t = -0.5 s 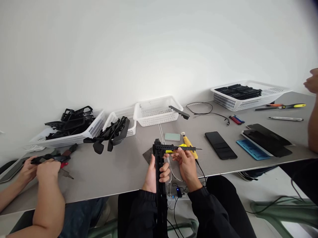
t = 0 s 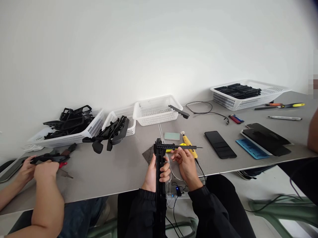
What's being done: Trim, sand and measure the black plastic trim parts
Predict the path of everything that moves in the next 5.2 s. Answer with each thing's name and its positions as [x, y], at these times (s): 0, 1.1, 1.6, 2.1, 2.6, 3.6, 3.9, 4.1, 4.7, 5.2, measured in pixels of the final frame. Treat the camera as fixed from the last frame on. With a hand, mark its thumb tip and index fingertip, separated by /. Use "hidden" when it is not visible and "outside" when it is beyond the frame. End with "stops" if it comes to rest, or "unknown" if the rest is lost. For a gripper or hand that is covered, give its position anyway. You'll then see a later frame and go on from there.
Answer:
left hand: [156, 153]/[167, 160] [158, 153]/[170, 157] [157, 152]/[170, 154] [156, 152]/[169, 154] [157, 153]/[168, 155] [158, 153]/[170, 155] stops

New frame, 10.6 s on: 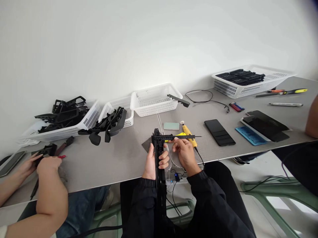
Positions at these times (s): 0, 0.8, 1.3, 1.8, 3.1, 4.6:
long black plastic trim part: [160, 177] [161, 177] [166, 169] [166, 170] [164, 158] [160, 159]
black caliper: [174, 138] [176, 136] [176, 138] [177, 137] [180, 135] [176, 136]
left hand: [153, 142]/[166, 147] [156, 143]/[166, 146] [155, 143]/[158, 140] [158, 149]/[163, 145] [169, 154]/[168, 145] [155, 143]/[163, 147]
right hand: [174, 137]/[174, 143] [176, 136]/[176, 142] [176, 137]/[177, 143] [175, 137]/[174, 142] [180, 135]/[180, 139] [177, 136]/[178, 143]

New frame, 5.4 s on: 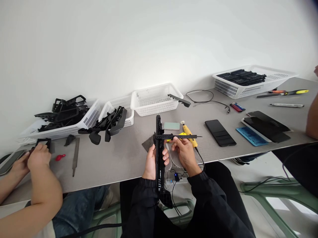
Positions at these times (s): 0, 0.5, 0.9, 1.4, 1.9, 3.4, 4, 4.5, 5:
left hand: [157, 143]/[166, 142] [156, 143]/[161, 150] [156, 143]/[165, 142] [156, 143]/[161, 148] [154, 143]/[162, 146] stops

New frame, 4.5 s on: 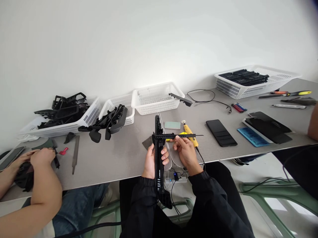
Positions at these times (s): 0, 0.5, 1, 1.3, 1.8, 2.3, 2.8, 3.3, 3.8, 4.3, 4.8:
long black plastic trim part: [159, 161] [160, 161] [160, 152] [161, 148] stops
left hand: [156, 143]/[165, 143] [159, 147]/[163, 144] [158, 145]/[161, 144] [164, 154]/[164, 144] [163, 152]/[165, 143] [161, 149]/[165, 142] [156, 141]/[164, 141] stops

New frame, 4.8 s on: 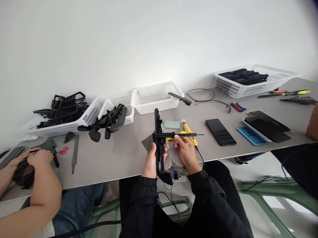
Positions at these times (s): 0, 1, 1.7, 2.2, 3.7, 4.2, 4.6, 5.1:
long black plastic trim part: [160, 147] [159, 149] [159, 142] [157, 139] [155, 137] stops
left hand: [156, 141]/[164, 140] [158, 146]/[162, 140] [160, 155]/[160, 142] [160, 156]/[160, 140] [162, 156]/[160, 146] stops

